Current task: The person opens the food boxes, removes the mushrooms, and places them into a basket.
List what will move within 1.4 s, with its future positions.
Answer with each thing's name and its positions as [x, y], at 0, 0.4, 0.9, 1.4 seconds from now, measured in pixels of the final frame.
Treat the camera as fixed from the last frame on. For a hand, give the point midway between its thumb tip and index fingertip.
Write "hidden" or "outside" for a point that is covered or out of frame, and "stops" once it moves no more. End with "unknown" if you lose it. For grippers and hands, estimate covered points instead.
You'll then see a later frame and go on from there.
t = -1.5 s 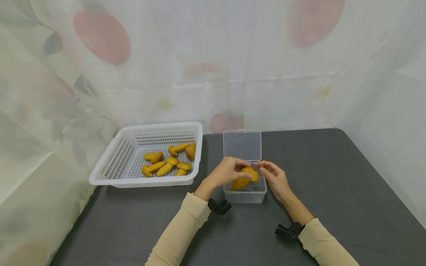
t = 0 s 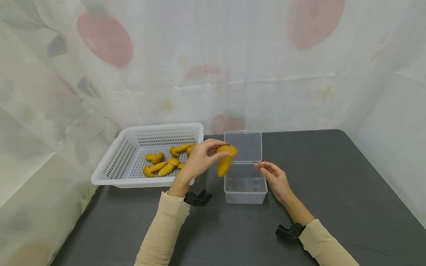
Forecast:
large yellow-brown mushroom: [226, 159] [215, 156] [197, 153] [181, 154]
left hand: [223, 150] [212, 145] [191, 143] [174, 143]

